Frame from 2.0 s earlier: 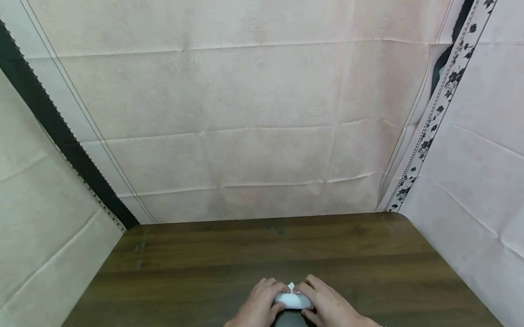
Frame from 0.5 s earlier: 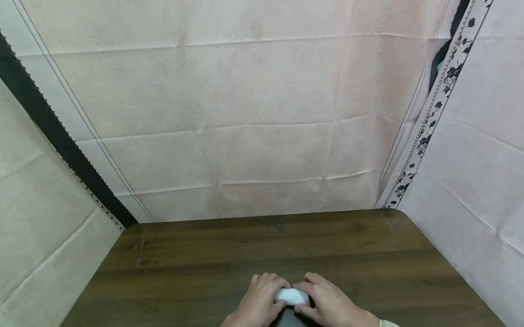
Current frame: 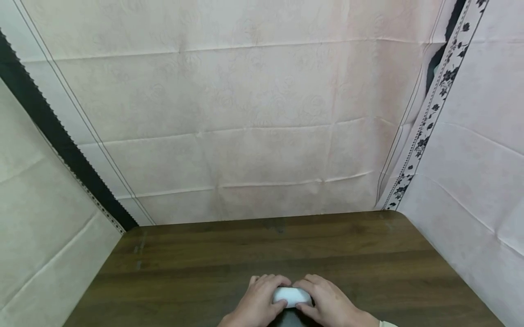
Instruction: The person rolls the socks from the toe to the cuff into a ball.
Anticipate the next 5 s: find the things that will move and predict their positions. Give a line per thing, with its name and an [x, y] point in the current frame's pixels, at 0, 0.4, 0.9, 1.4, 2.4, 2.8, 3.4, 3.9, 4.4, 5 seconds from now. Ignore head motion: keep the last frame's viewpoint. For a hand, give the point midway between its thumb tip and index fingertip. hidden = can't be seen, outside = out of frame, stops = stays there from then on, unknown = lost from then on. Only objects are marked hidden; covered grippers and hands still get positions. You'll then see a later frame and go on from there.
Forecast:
rolled white socks: [292, 296] [291, 296] [289, 297] [288, 294] [292, 278] [293, 276] [291, 274] [288, 270] [287, 275] [287, 275]
left hand: [290, 295] [289, 298] [286, 295] [285, 289] [286, 289] [288, 288] [280, 280] [269, 267] stops
right hand: [291, 298] [291, 297] [289, 297] [286, 294] [291, 279] [292, 278] [291, 277] [288, 275] [286, 280] [285, 275]

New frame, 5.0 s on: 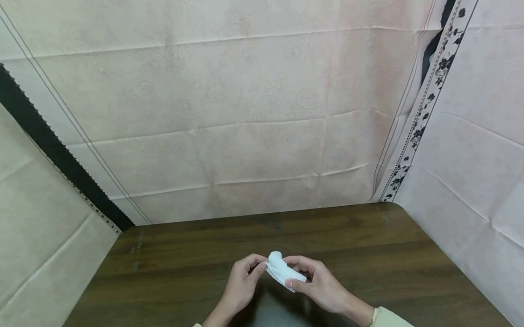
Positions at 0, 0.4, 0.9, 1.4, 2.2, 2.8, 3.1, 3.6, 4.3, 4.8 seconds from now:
rolled white socks: [283, 271] [282, 274] [284, 278] [283, 275] [284, 266] [286, 261] [284, 258] [281, 260] stops
left hand: [267, 264] [266, 266] [271, 272] [271, 269] [268, 261] [274, 260] [274, 259] [272, 256] [265, 254] [273, 252]

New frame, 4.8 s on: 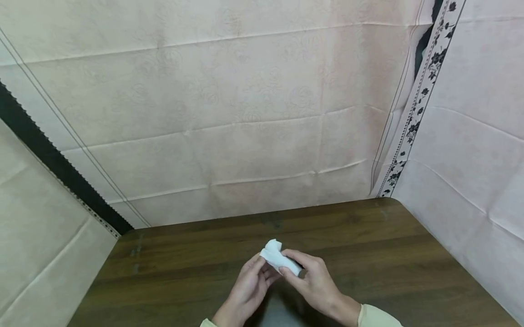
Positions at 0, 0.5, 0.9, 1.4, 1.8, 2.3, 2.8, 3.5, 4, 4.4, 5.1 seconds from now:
rolled white socks: [278, 258] [275, 258] [274, 255] [274, 254] [273, 253] [275, 255] [277, 265] [270, 265] stops
right hand: [278, 262] [273, 265] [275, 257] [275, 260] [277, 253] [280, 249] [280, 248] [274, 253] [274, 257] stops

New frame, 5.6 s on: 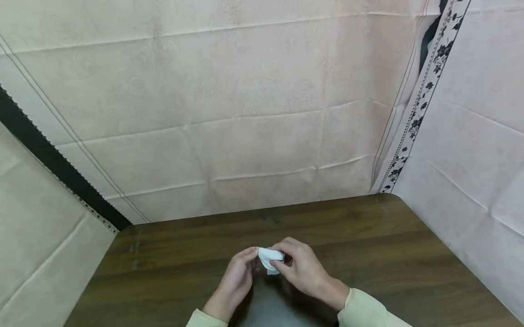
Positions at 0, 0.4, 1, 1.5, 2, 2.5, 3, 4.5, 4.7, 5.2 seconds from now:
rolled white socks: [270, 259] [271, 255] [270, 239] [267, 239] [268, 241] [266, 243] [263, 242] [267, 257] [268, 256] [269, 261]
left hand: [261, 250] [261, 246] [270, 252] [261, 247] [255, 246] [246, 244] [239, 243] [248, 254] stops
right hand: [268, 258] [269, 254] [273, 240] [272, 244] [274, 246] [273, 248] [272, 248] [277, 254] [278, 256] [278, 261]

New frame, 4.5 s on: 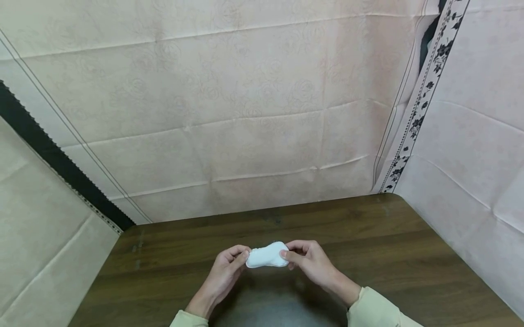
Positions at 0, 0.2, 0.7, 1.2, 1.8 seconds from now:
rolled white socks: [268, 256] [269, 256] [270, 260] [271, 263] [272, 276]
left hand: [249, 253] [247, 251] [249, 251] [258, 259] [261, 275]
right hand: [278, 253] [279, 255] [279, 260] [279, 263] [278, 268]

